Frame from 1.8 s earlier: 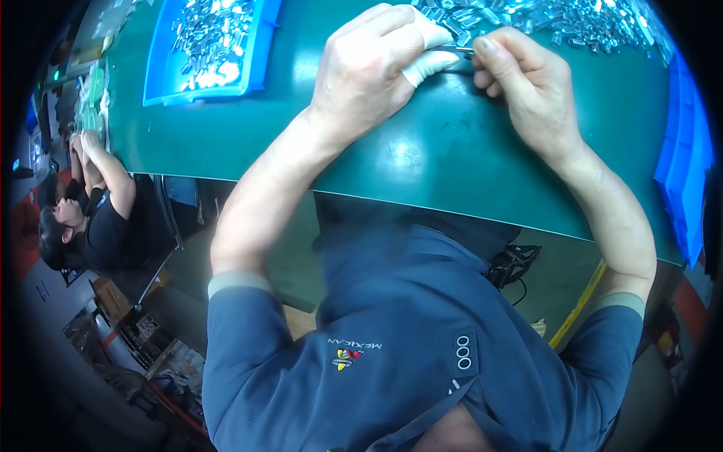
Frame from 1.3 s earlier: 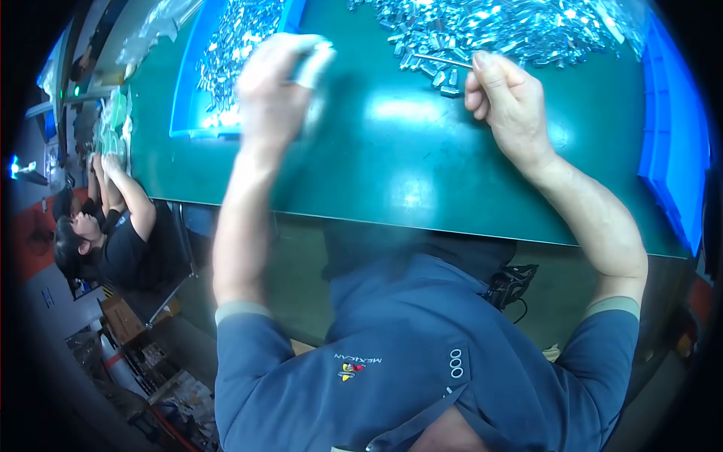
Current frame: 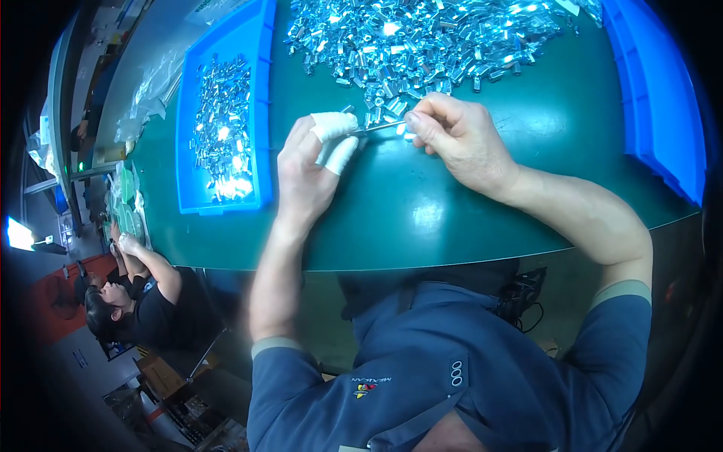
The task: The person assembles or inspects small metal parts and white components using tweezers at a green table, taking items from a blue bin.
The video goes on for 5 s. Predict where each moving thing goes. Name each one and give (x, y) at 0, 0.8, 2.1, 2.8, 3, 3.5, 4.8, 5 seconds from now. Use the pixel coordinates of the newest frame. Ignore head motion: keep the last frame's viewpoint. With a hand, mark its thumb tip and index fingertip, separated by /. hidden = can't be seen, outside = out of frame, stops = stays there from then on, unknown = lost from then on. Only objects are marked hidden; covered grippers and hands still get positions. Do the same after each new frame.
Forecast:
thin metal rod tool: (386, 125) (397, 146) (385, 120) (383, 133) (377, 135) (379, 150) (376, 228) (368, 398)
small shiny metal sleeve: (358, 132) (388, 150) hidden hidden hidden hidden hidden hidden
small shiny metal sleeve: hidden hidden (344, 110) (359, 136) (349, 139) (366, 152) hidden hidden
left hand: (353, 141)/(349, 126) (386, 160)/(383, 143) (343, 120)/(337, 107) (355, 142)/(353, 129) (349, 147)/(346, 130) (373, 156)/(368, 142) (369, 130)/(363, 111) (370, 131)/(364, 117)
right hand: (409, 119)/(411, 131) (408, 136)/(416, 146) (407, 116)/(411, 134) (394, 139)/(400, 137) (392, 138)/(397, 136) (389, 152)/(405, 155) (412, 232)/(414, 220) (421, 353)/(417, 352)

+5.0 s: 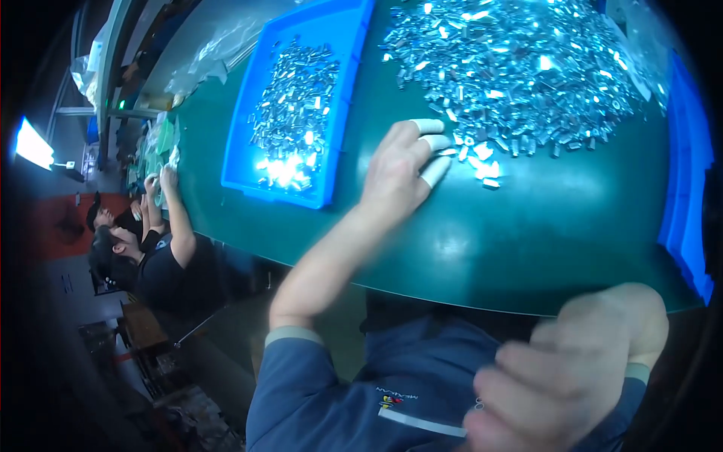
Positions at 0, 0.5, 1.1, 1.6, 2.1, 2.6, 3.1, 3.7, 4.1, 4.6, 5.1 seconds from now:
thin metal rod tool: (424, 424) (365, 400) (488, 171) (500, 175) (494, 181) (495, 178) (495, 177) (493, 176) (495, 165) (496, 155) (509, 118)
small shiny metal sleeve: (447, 151) (434, 152) (457, 159) (478, 173) (476, 181) (477, 178) (476, 178) (478, 177) (474, 169) hidden hidden
left hand: (447, 162)/(447, 147) (423, 160)/(423, 148) (450, 166)/(449, 150) (467, 182)/(463, 168) (473, 193)/(474, 178) (477, 193)/(473, 177) (476, 190)/(473, 173) (477, 189)/(474, 174) (472, 181)/(468, 165) (335, 120)/(322, 111) (484, 192)/(493, 169)
right hand: (477, 389)/(483, 388) (444, 374)/(439, 372) (508, 153)/(503, 154) (514, 167)/(511, 187) (503, 179)/(502, 191) (500, 178)/(501, 182) (499, 176)/(505, 197) (501, 173)/(504, 189) (510, 155)/(511, 186) (519, 150)/(516, 178) (541, 126)/(525, 148)

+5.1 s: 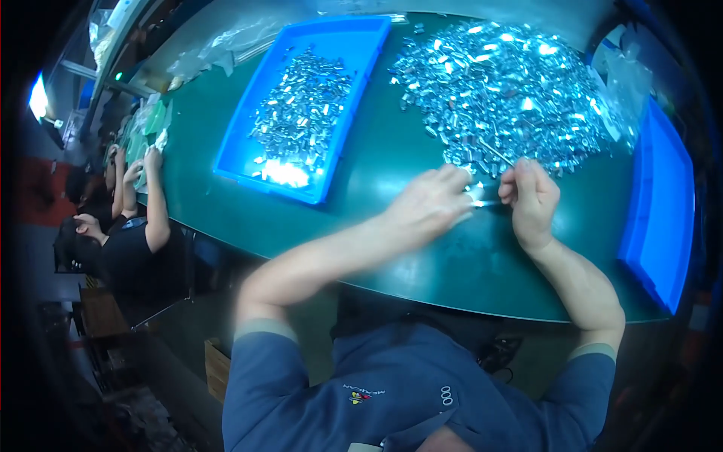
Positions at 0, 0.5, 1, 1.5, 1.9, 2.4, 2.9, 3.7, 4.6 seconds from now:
thin metal rod tool: (496, 153) (503, 160) (477, 179) (467, 192) (490, 182) (506, 186) (507, 180) (500, 185) (477, 175)
small shiny metal sleeve: hidden hidden (448, 176) (445, 175) (461, 175) (481, 192) hidden hidden hidden
left hand: (464, 214)/(475, 195) (470, 208)/(468, 204) (442, 186)/(445, 172) (443, 184)/(447, 166) (455, 184)/(454, 170) (485, 207)/(479, 193) (499, 199)/(491, 190) (472, 199)/(468, 195) (442, 199)/(442, 188)
right hand: (522, 162)/(506, 179) (525, 167)/(514, 186) (498, 181)/(495, 197) (490, 190)/(486, 200) (508, 183)/(501, 190) (519, 177)/(512, 194) (514, 173)/(509, 187) (508, 178)/(507, 197) (501, 171)/(497, 188)

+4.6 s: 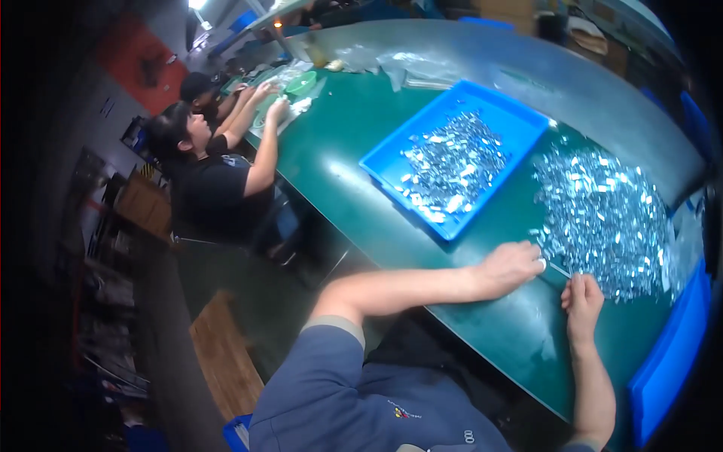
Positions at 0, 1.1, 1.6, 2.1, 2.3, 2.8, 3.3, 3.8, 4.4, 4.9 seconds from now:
thin metal rod tool: (559, 270) (563, 282) (566, 280) (562, 284) (559, 287) (555, 290) (555, 279) (555, 277) (560, 287) (561, 287)
left hand: (529, 277)/(533, 269) (545, 283)/(545, 276) (546, 276)/(548, 270) (547, 279)/(548, 274) (547, 278)/(547, 273) (547, 289)/(545, 287) (524, 241)/(523, 204) (464, 170)/(457, 149) (551, 287)/(547, 282) (551, 289)/(548, 280)
right hand: (577, 274)/(569, 286) (581, 280)/(573, 290) (584, 280)/(576, 290) (579, 282)/(570, 294) (573, 285)/(562, 302) (558, 291)/(555, 300) (567, 286)/(560, 293) (566, 284)/(560, 290) (565, 286)/(559, 293) (565, 284)/(555, 302)

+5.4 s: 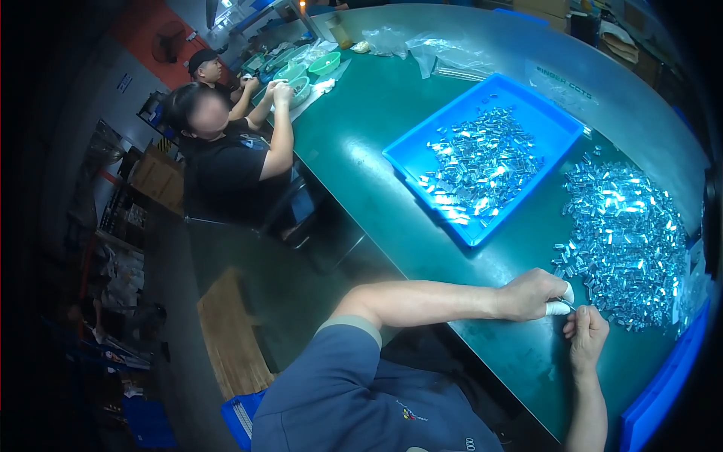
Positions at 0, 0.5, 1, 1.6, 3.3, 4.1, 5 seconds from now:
thin metal rod tool: (572, 307) (571, 307) (571, 308) (573, 307) (572, 292) (569, 304) (568, 307)
left hand: (565, 311)/(566, 301) (565, 312)/(565, 301) (565, 312)/(564, 301) (563, 309)/(566, 297) (550, 275)/(549, 266) (556, 304)/(558, 296) (558, 311)/(556, 300)

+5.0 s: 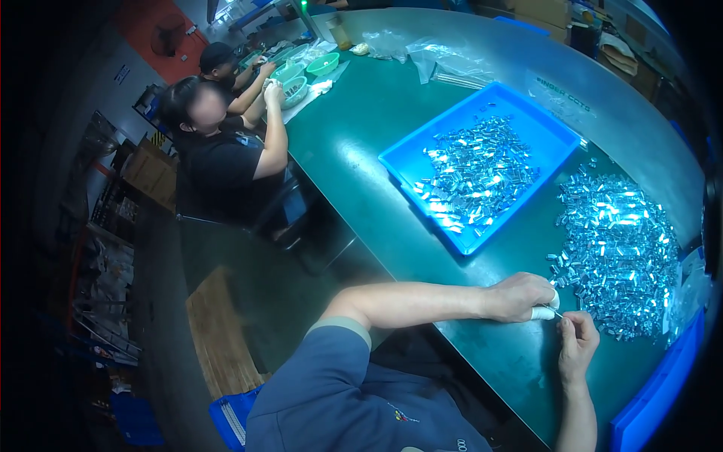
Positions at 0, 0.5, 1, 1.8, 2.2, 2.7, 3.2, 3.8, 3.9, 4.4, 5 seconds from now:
thin metal rod tool: (559, 315) (560, 316) (559, 316) (561, 299) (559, 302) (552, 304) (567, 307) stops
small shiny metal sleeve: hidden hidden hidden hidden hidden (549, 281) (557, 305) (558, 309) stops
left hand: (550, 319)/(548, 308) (551, 321)/(549, 309) (550, 320)/(547, 308) (532, 253)/(538, 242) (537, 254)/(548, 240) (547, 274)/(553, 270) (553, 301)/(554, 293) (557, 312)/(557, 307) (559, 308)/(557, 304) (559, 306)/(558, 301) (559, 313)/(558, 309)
right hand: (566, 317)/(564, 321) (569, 312)/(561, 327) (568, 314)/(560, 330) (580, 305)/(566, 320) (576, 306)/(562, 321) (568, 309)/(558, 319) (582, 310)/(572, 316) (570, 311)/(559, 324) stops

